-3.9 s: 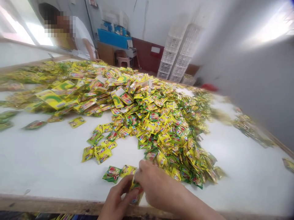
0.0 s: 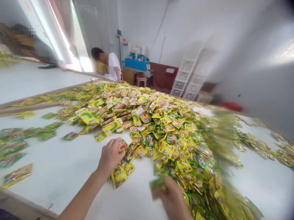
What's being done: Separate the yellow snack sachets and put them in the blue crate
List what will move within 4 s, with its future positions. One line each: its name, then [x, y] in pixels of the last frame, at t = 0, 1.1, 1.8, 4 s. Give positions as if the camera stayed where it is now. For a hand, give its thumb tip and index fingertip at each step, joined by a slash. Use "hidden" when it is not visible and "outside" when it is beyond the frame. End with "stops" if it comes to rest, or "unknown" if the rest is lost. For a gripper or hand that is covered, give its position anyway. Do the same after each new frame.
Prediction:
small yellow snack box: [122, 145] outside outside hidden
left hand: [123, 149]/[122, 139] outside/[160, 218] outside/[160, 214] unknown
right hand: [155, 187]/[155, 188] [155, 213]/[158, 211] outside [140, 162]/[139, 159]

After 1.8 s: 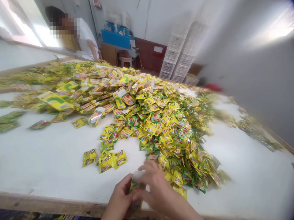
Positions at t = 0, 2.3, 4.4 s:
small yellow snack box: [96, 116] [96, 116] [142, 191]
right hand: [136, 193]/[137, 187] [124, 143]/[123, 141] [147, 170]/[146, 171]

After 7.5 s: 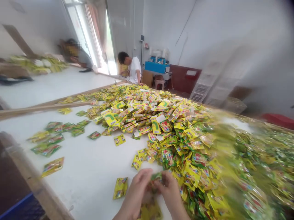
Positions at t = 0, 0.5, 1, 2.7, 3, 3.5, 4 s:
small yellow snack box: hidden [132, 124] [149, 174] outside outside outside outside
green and yellow sachet pair: [156, 179] [170, 190] [192, 208] hidden hidden hidden hidden
left hand: [152, 178]/[153, 170] [140, 133]/[141, 130] [144, 181]/[148, 167] outside outside outside outside

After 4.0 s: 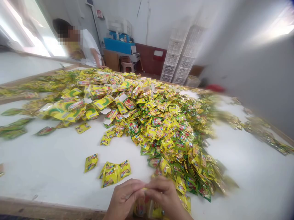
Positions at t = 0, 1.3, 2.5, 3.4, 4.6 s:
small yellow snack box: hidden hidden [112, 158] [143, 194] [148, 201]
yellow and green sachet pair: hidden [139, 172] [142, 149] hidden hidden
left hand: [143, 193]/[146, 187] [120, 177]/[127, 173] [108, 154]/[110, 152] [148, 192]/[148, 187] [144, 185]/[148, 187]
right hand: [146, 191]/[145, 187] [141, 153]/[147, 150] [141, 154]/[143, 149] [145, 181]/[142, 184] [154, 182]/[153, 180]

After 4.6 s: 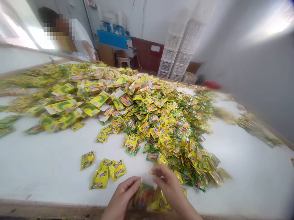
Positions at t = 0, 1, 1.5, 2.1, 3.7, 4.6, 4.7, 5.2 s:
small yellow snack box: hidden hidden hidden hidden hidden [105, 115] [102, 125] [144, 181]
yellow and green sachet pair: hidden hidden hidden hidden [132, 147] [137, 186] [137, 185] [143, 159]
left hand: [141, 180]/[145, 182] [141, 180]/[143, 175] [142, 183]/[146, 180] [142, 182]/[145, 179] unknown
right hand: [151, 177]/[150, 175] [142, 180]/[145, 181] [145, 180]/[147, 183] [144, 180]/[146, 182] [135, 140]/[135, 142] [143, 184]/[140, 183] [143, 183]/[139, 181] [150, 161]/[146, 158]

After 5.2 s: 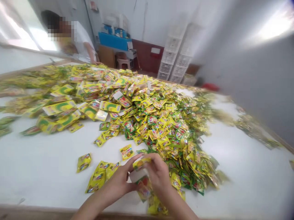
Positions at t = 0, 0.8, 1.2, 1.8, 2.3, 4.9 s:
small yellow snack box: [143, 184] [151, 197] [149, 193] [154, 199] [152, 198] hidden
yellow and green sachet pair: [142, 161] [152, 182] hidden hidden hidden hidden
left hand: [139, 185]/[140, 156] [153, 187]/[150, 171] [155, 195]/[155, 187] [155, 190]/[159, 176] [148, 182]/[150, 177] [107, 111]/[107, 111]
right hand: [149, 163]/[146, 160] [159, 183]/[153, 182] [153, 185]/[151, 193] [157, 192]/[154, 188] [156, 181]/[151, 181] [123, 160]/[121, 152]

